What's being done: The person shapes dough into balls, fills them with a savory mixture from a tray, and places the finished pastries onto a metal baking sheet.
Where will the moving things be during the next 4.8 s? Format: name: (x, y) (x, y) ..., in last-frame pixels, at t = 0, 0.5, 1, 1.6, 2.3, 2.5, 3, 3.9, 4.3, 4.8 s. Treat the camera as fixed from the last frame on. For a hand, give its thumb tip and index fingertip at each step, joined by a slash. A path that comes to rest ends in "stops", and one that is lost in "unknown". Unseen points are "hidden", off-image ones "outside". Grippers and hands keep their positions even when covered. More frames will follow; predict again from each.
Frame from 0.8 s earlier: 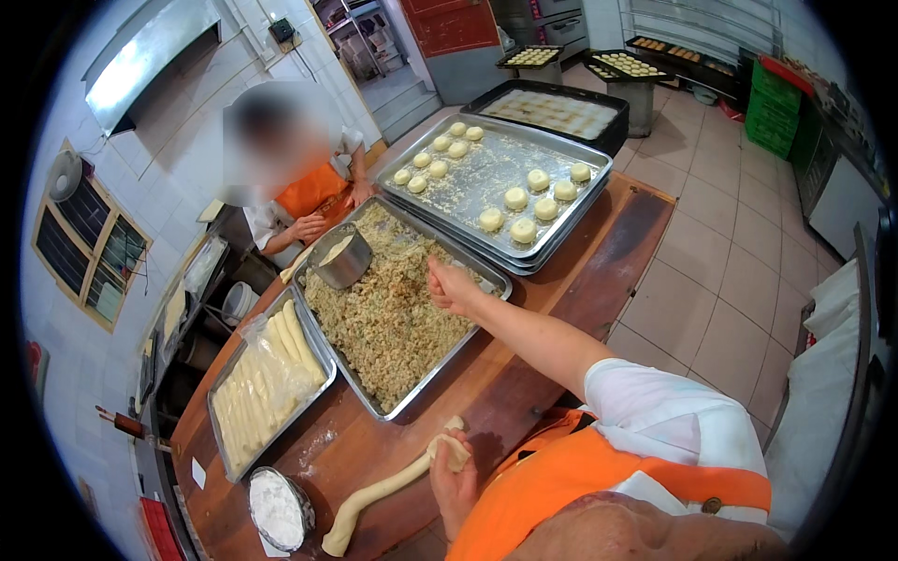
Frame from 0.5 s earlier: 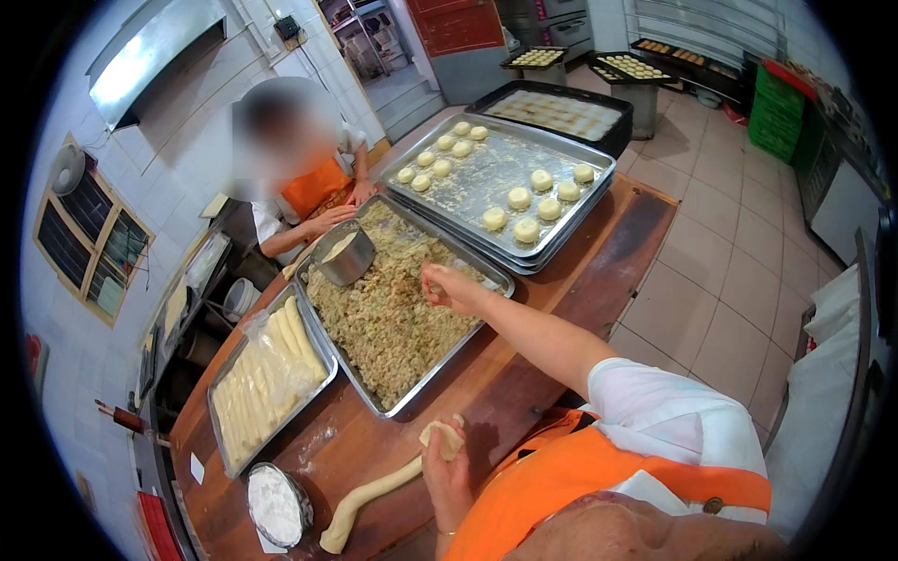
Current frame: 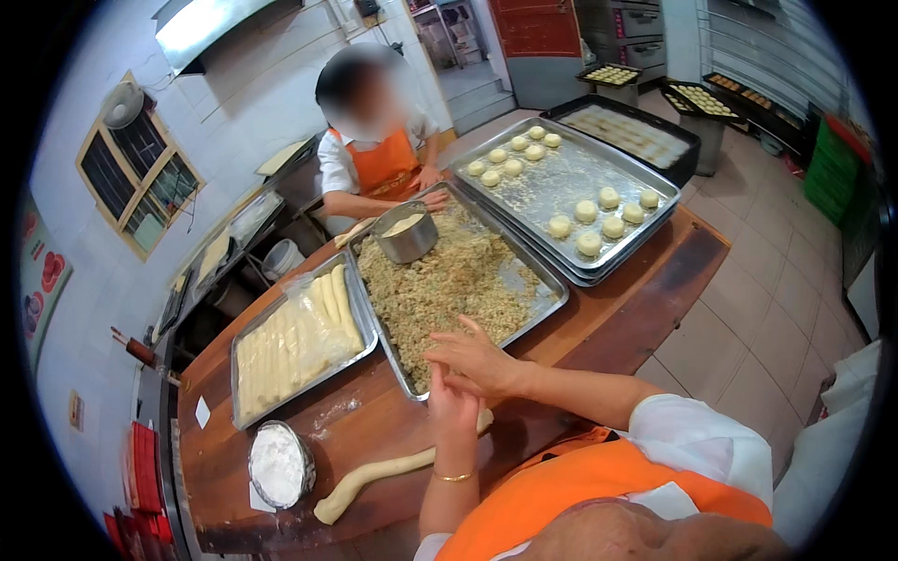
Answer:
small dough wrapper: (453, 404) (438, 373) (439, 382) (454, 379) (432, 329) (435, 338) (443, 366) (449, 396) (452, 406) (456, 424)
handful of savory filling: hidden hidden hidden (457, 380) (433, 330) hidden hidden hidden hidden hidden
left hand: (432, 358)/(447, 341) (436, 373)/(445, 362) (436, 385)/(443, 369) (441, 371)/(446, 357) (425, 317)/(431, 311) (442, 330)/(448, 322) (435, 367)/(438, 350) (418, 387)/(435, 375) (427, 394)/(439, 385) (442, 408)/(454, 406)
right hand: (446, 378)/(427, 352) (461, 385)/(443, 369) (455, 398)/(440, 385) (463, 297)/(454, 279) (469, 320)/(458, 293) (463, 345)/(451, 326) (457, 379)/(450, 365) (438, 397)/(423, 371) (447, 411)/(426, 383) (459, 432)/(428, 413)

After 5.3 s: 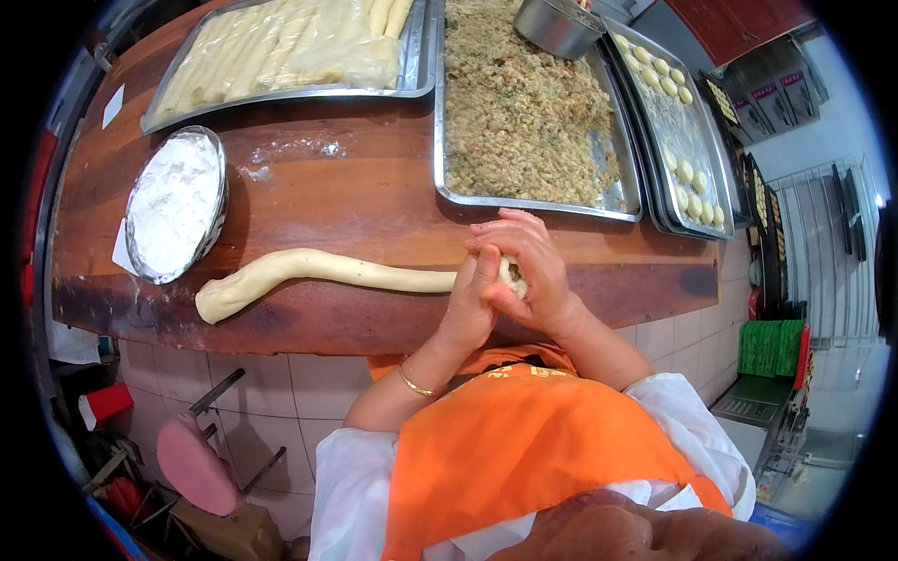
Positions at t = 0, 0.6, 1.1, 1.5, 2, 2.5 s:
small dough wrapper: (511, 278) (527, 281) (532, 295) (563, 303) (548, 312) (540, 305)
left hand: (480, 245)/(513, 226) (495, 270)/(517, 245) (505, 274)/(528, 254) (539, 279)/(553, 263) (521, 297)/(525, 270) (513, 300)/(512, 263)
right hand: (478, 291)/(482, 243) (507, 298)/(513, 223) (530, 308)/(524, 261) (580, 310)/(560, 274) (545, 315)/(519, 290) (554, 302)/(498, 290)

